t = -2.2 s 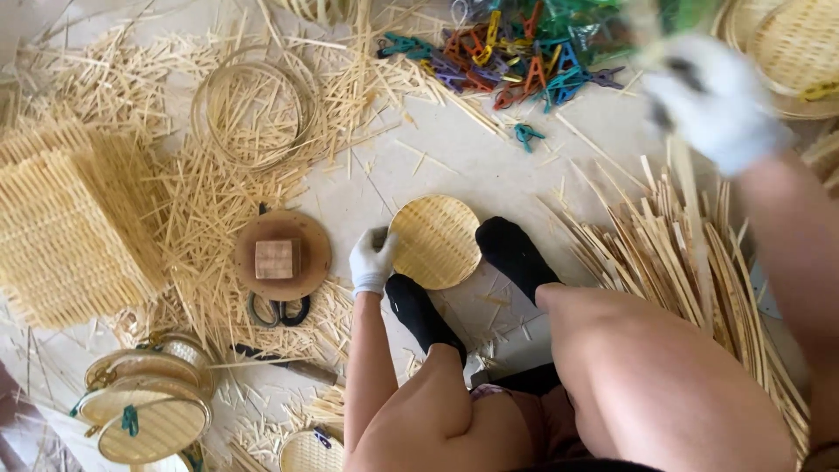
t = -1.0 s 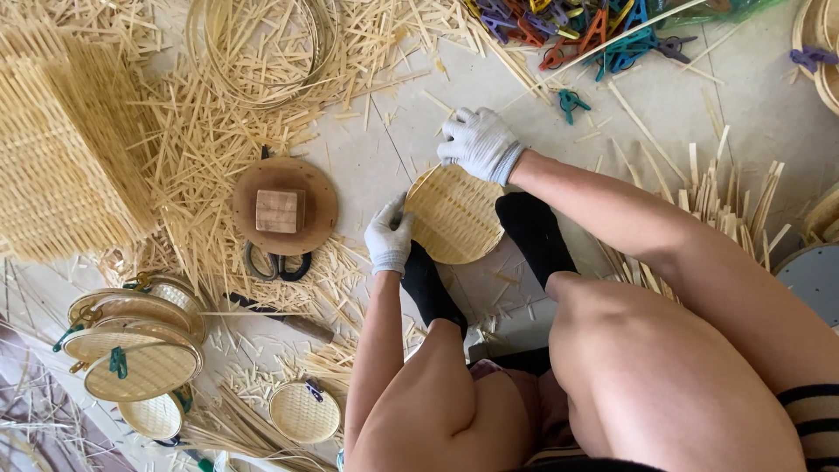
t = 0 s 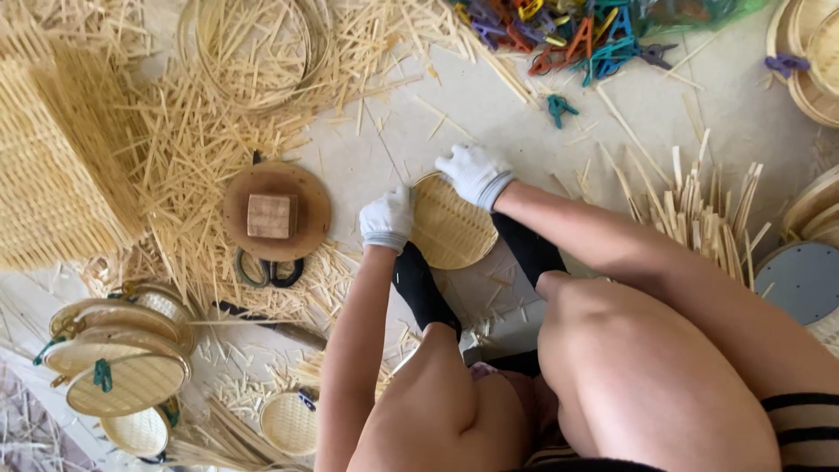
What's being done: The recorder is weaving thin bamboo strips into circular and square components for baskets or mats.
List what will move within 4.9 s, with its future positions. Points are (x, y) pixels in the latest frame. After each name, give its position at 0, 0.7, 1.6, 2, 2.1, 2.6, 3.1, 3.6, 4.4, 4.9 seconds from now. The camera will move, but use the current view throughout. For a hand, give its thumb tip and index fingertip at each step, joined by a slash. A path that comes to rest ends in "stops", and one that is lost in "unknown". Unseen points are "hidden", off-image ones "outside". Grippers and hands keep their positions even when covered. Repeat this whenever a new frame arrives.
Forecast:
round woven bamboo tray: (451, 220) (449, 219) (453, 225) (451, 230) (446, 230) (452, 231) (458, 202) (455, 197) (452, 205) (453, 205)
long thin bamboo strip: (524, 156) (547, 167) hidden hidden hidden hidden hidden hidden hidden hidden
teal plastic clip: (560, 109) (560, 109) (560, 109) (560, 109) (560, 109) (560, 109) (406, 213) (409, 227) (424, 250) (427, 250)
thin bamboo rim strip: hidden hidden hidden hidden hidden hidden (463, 60) (539, 48) (419, 169) (417, 166)
left hand: (406, 200)/(401, 195) (409, 189)/(401, 196) (408, 202)/(405, 206) (373, 207)/(370, 210) (257, 203)/(249, 193) (268, 167)/(275, 149) (418, 193)/(410, 187) (412, 197)/(399, 198) (412, 214)/(405, 216) (409, 175)/(422, 153)
right hand: (442, 176)/(444, 168) (544, 132)/(574, 94) (416, 186)/(407, 181) (465, 177)/(452, 164) (465, 180)/(453, 173) (474, 183)/(458, 173) (411, 170)/(409, 165) (442, 135)/(443, 130) (453, 161)/(445, 154) (446, 165)/(437, 149)

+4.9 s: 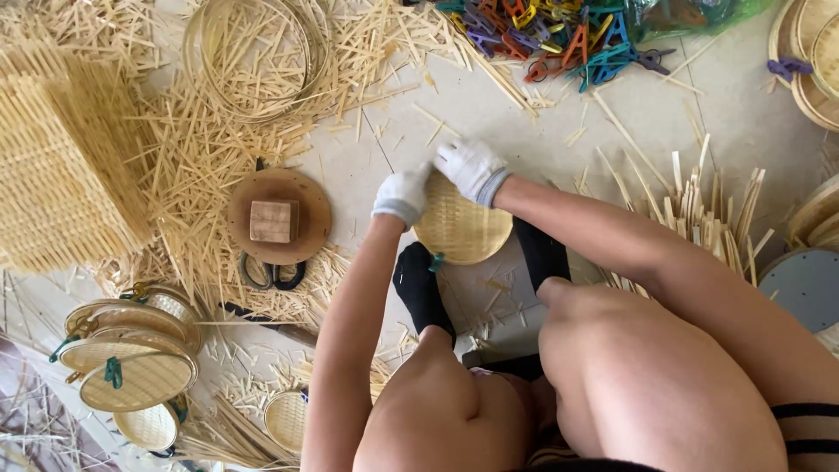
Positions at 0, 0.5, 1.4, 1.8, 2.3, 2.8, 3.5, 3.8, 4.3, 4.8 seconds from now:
round woven bamboo tray: (463, 216) (453, 210) (454, 216) (453, 211) (447, 209) (453, 207) (453, 212) (450, 212) (456, 224) (459, 220)
teal plastic clip: (437, 261) (483, 253) (484, 257) (488, 246) hidden hidden hidden hidden (462, 178) (480, 176)
left hand: (418, 187)/(431, 165) (409, 222)/(396, 206) (430, 177)/(434, 166) (414, 186)/(425, 170) (402, 218)/(391, 204) (408, 223)/(401, 179) (432, 175)/(426, 158) (423, 176)/(437, 160) (413, 214)/(407, 206) (413, 216)/(408, 208)
right hand: (455, 176)/(446, 161) (454, 163)/(463, 156) (464, 170)/(451, 160) (489, 162)/(501, 162) (446, 161)/(454, 153) (464, 161)/(455, 153) (455, 164)/(447, 159) (463, 163)/(469, 151) (453, 191)/(463, 153) (469, 180)/(483, 164)

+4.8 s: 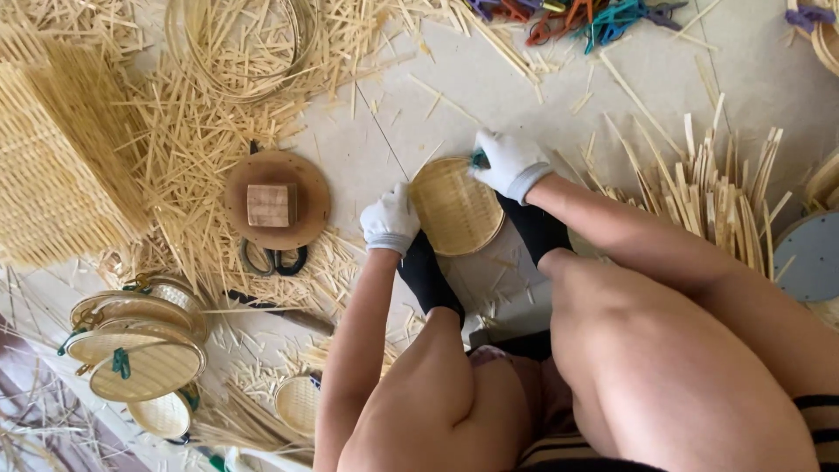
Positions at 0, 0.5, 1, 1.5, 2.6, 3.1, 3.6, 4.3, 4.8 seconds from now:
round woven bamboo tray: (456, 206) (458, 209) (456, 210) (457, 214) (454, 217) (454, 215) (454, 213) (417, 120) (437, 211)
teal plastic clip: (477, 160) hidden hidden hidden hidden (444, 173) (432, 176) (493, 73) (505, 239)
left hand: (410, 204)/(404, 196) (413, 202)/(406, 196) (416, 186)/(408, 188) (417, 185)/(411, 194) (410, 190)/(413, 177) (416, 185)/(419, 174) (419, 185)/(416, 182) (357, 176)/(334, 140) (371, 207)/(371, 183)
right hand: (466, 165)/(480, 148) (436, 162)/(439, 153) (441, 170)/(439, 156) (437, 159)/(436, 154) (446, 172)/(443, 169) (443, 175)/(452, 163) (445, 170)/(443, 165) (478, 91)/(469, 82) (459, 136)/(443, 119)

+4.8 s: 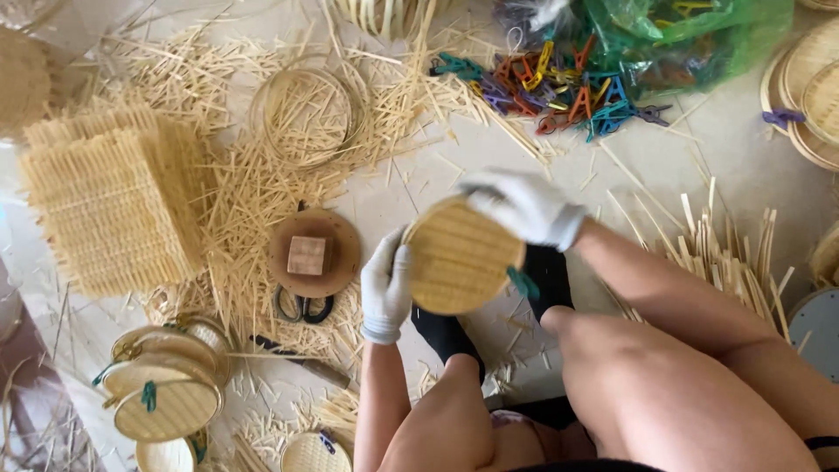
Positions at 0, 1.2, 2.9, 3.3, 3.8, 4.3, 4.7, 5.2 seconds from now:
round woven bamboo tray: (461, 254) (442, 275) hidden hidden hidden hidden hidden hidden
teal plastic clip: (522, 282) (454, 342) hidden hidden hidden hidden hidden hidden
square woven bamboo mat: (101, 214) (101, 214) (64, 229) (37, 233) (66, 193) (463, 194) (449, 232) (455, 230)
wooden disc with block handle: (315, 253) (315, 253) (315, 253) (315, 253) (315, 253) (315, 253) (330, 238) (453, 241)
left hand: (405, 249)/(406, 229) (384, 262)/(394, 245) (161, 283)/(146, 293) (95, 303)/(43, 300) (131, 280)/(107, 279) (357, 262)/(347, 251) (353, 238)/(304, 219) (463, 262)/(425, 221)
right hand: (482, 192)/(469, 179) (475, 237)/(474, 216) (652, 143)/(643, 142) (598, 173)/(588, 169) (528, 202)/(520, 193) (507, 201)/(498, 190) (488, 228)/(483, 219) (495, 216)/(496, 212)

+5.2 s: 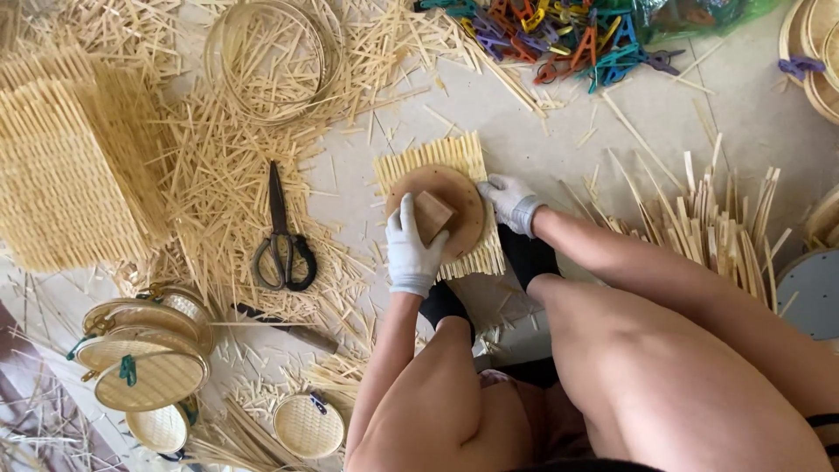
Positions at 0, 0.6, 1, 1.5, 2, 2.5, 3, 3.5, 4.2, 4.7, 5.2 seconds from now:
square woven bamboo mat: (439, 206) (439, 207) (435, 208) (432, 203) (433, 203) (440, 205) (408, 201) (434, 190) (432, 190) (432, 198) (429, 199)
left hand: (447, 238)/(406, 194) (452, 233)/(413, 193) (447, 230)/(419, 197) (443, 230)/(416, 195) (449, 230)/(422, 191) (445, 231)/(414, 201) (259, 245)/(243, 231) (434, 233)/(438, 210) (436, 260)/(434, 203) (433, 255)/(434, 206) (432, 252)/(435, 207)
right hand: (479, 185)/(480, 179) (481, 185)/(474, 188) (481, 184)/(473, 187) (480, 182)/(472, 187) (481, 181)/(473, 181) (463, 180)/(464, 182) (462, 212)/(424, 198) (489, 206)/(459, 212) (485, 239)/(449, 189) (483, 231)/(448, 188) (483, 231)/(448, 186)

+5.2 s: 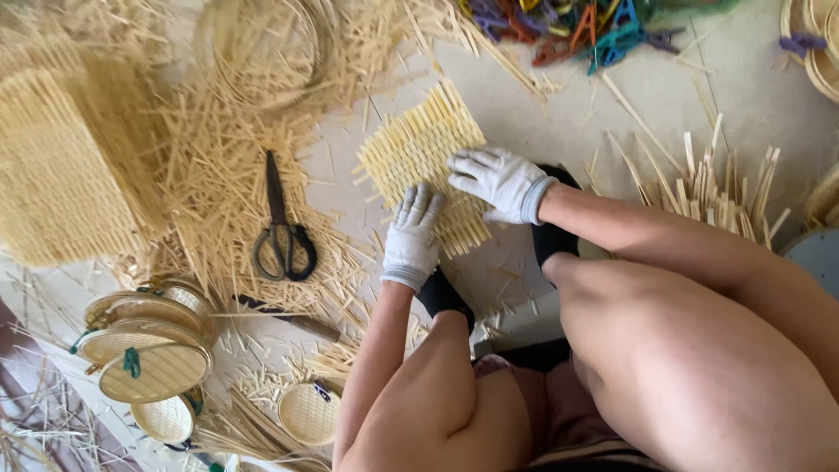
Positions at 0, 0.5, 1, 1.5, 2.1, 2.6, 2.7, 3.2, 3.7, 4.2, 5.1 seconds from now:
square woven bamboo mat: (431, 170) (451, 183) (451, 183) (439, 170) (448, 174) (449, 171) (449, 174) (440, 172) (433, 164) (446, 174) (447, 183)
left hand: (434, 237)/(437, 190) (422, 183)/(398, 146) (419, 179)/(399, 145) (421, 199)/(416, 164) (453, 224)/(439, 184) (457, 221)/(441, 180) (460, 220)/(443, 181) (464, 222)/(443, 177) (471, 230)/(451, 185) (477, 232)/(456, 185) (419, 203)/(404, 193)
right hand: (486, 214)/(449, 168) (472, 189)/(444, 112) (472, 191)/(439, 118) (465, 186)/(454, 162) (481, 181)/(487, 122) (481, 178)/(486, 121) (480, 179)/(485, 121) (471, 206)/(456, 171) (468, 220)/(454, 175) (402, 172)/(400, 136) (475, 182)/(491, 153)

